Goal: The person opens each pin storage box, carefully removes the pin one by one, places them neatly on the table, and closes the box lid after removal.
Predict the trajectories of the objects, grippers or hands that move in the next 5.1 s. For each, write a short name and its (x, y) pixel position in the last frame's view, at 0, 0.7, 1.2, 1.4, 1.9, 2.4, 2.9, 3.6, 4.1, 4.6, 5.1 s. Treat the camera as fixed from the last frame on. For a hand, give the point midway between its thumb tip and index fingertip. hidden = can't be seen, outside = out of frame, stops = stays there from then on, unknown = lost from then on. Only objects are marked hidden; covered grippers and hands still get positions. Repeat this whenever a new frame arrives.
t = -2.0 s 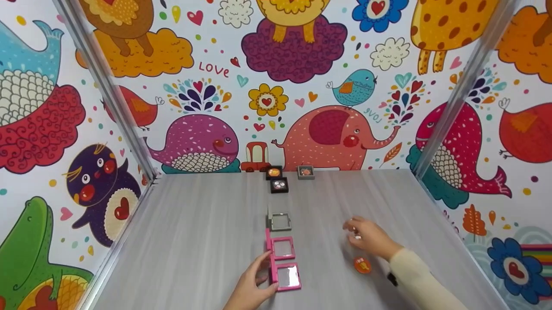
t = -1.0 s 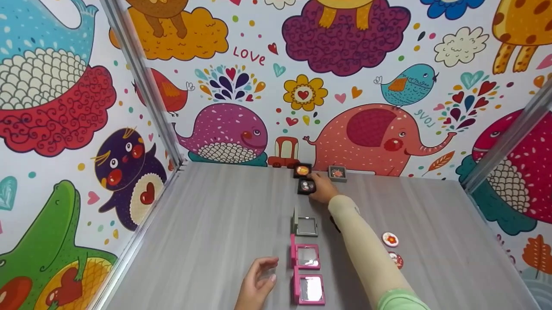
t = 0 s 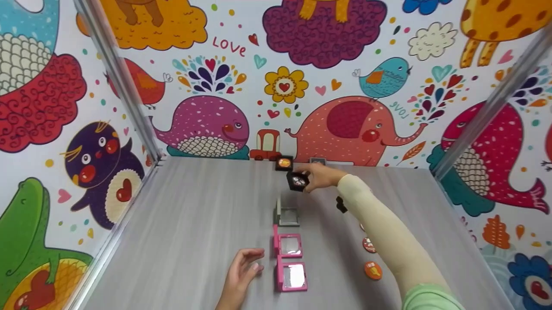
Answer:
black pin box: (298, 181) (323, 205) (324, 206) (325, 202) (331, 194) (332, 198) (334, 202) (331, 200) (331, 198) (332, 196) (336, 195)
dark pin with white pattern: (298, 181) (324, 206) (325, 207) (325, 205) (333, 196) (334, 200) (336, 206) (333, 203) (333, 202) (339, 200) (342, 197)
left hand: (258, 259) (292, 207) (328, 201) (328, 199) (334, 198) (337, 203) (341, 212) (336, 206) (337, 204) (333, 195) (332, 191)
right hand: (298, 187) (321, 209) (318, 209) (319, 205) (336, 185) (335, 191) (337, 197) (332, 195) (331, 196) (336, 197) (346, 190)

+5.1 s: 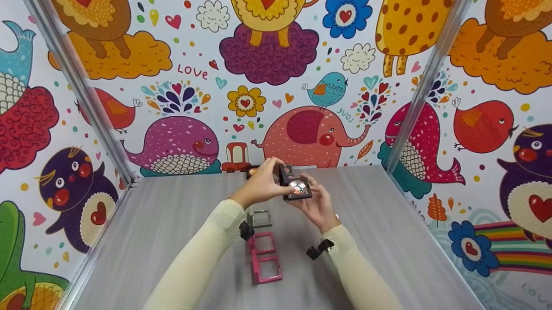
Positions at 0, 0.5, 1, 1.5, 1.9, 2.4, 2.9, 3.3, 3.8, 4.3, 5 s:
black pin box: (296, 188) (293, 188) (291, 190) (289, 203) (288, 213) stops
black pin box: (252, 172) (252, 172) (252, 172) (252, 172) (252, 172) (252, 172) (260, 169) (259, 168) (254, 175) (255, 166) (267, 186)
dark pin with white pattern: (298, 186) (296, 186) (297, 188) (315, 191) (316, 211) (313, 213) (309, 212) (309, 213) (311, 213) (312, 213) hidden
orange round pin: (254, 171) (254, 171) (254, 171) (254, 171) (254, 171) (254, 171) (256, 169) (258, 168) hidden hidden (265, 187)
left hand: (290, 183) (288, 183) (288, 186) (284, 200) (282, 211) (284, 212) (261, 172) (259, 177) (256, 182) (258, 173) (271, 193)
right hand: (304, 183) (291, 192) (291, 196) (309, 198) (313, 215) (311, 218) (309, 220) (309, 217) (310, 219) (310, 221) (291, 200)

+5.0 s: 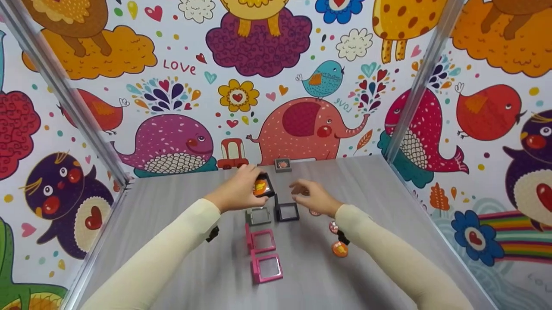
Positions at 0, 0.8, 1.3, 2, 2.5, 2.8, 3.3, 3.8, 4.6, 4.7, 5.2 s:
black pin box: (262, 186) (288, 197) (292, 200) (295, 199) (293, 199) (293, 196) (296, 193) (301, 192) (294, 201) (295, 203) (291, 227)
orange round pin: (260, 187) (286, 197) (290, 200) (294, 199) (292, 199) (292, 196) (298, 194) (303, 191) (297, 201) (298, 203) (311, 195)
left hand: (268, 192) (293, 203) (297, 207) (301, 206) (300, 206) (300, 203) (301, 195) (294, 187) (290, 197) (291, 200) (287, 224)
right hand: (288, 197) (289, 193) (290, 197) (292, 198) (291, 198) (292, 196) (296, 193) (303, 190) (291, 206) (293, 207) (307, 202)

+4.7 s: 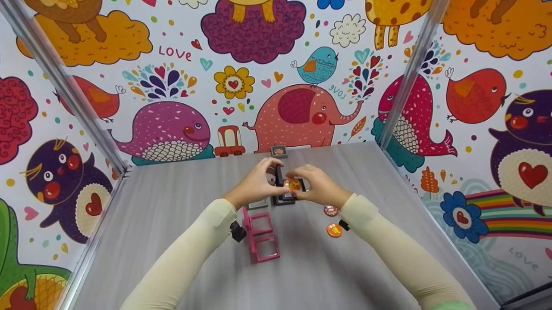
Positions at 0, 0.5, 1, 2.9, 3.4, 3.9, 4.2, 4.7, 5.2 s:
black pin box: (291, 184) (287, 209) (289, 218) stops
gray pin box: (279, 152) (279, 152) (279, 152) (275, 145) (275, 145) (281, 140) (293, 152) (281, 176) (276, 186)
orange round pin: (293, 184) (306, 177) (314, 196) hidden hidden (314, 211) stops
green pin with pink flower: (279, 151) (279, 151) (279, 151) (277, 148) (277, 148) (283, 143) (295, 155) (282, 179) (276, 188)
left hand: (287, 182) (283, 206) (282, 216) unknown
right hand: (288, 189) (302, 184) (311, 201) (285, 159) (286, 159) (292, 156) (305, 166) (295, 195) (288, 199)

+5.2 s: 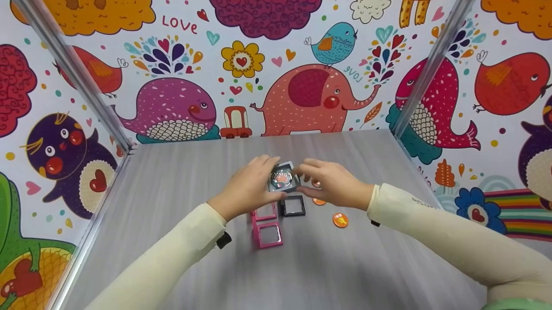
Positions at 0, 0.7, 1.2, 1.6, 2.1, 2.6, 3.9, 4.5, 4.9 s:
gray pin box: (282, 177) (285, 182) (285, 181) (287, 183) (290, 183) (291, 179) (290, 182) (292, 202) (299, 232)
green pin with pink flower: (282, 177) (285, 182) (284, 181) (286, 183) (288, 185) (288, 182) (295, 182) (305, 205) (325, 195)
left hand: (284, 182) (289, 187) (290, 188) (291, 190) (296, 191) (297, 186) (283, 178) (292, 200) (295, 228)
right hand: (294, 188) (290, 176) (287, 181) (288, 183) (287, 184) (291, 180) (300, 179) (296, 211) (314, 201)

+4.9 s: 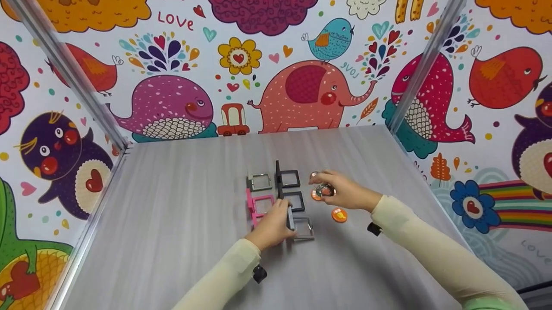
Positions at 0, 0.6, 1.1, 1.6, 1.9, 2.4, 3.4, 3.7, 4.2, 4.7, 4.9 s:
green pin with pink flower: (325, 190) (317, 209) stops
left hand: (295, 224) (294, 226) (285, 224) (252, 238) (259, 237) (261, 237) (263, 237) (264, 237) (275, 238) stops
right hand: (314, 197) (314, 216) (310, 217) (289, 230) (279, 233) (286, 234) (307, 237) (307, 238) (302, 236) (300, 235) (291, 220)

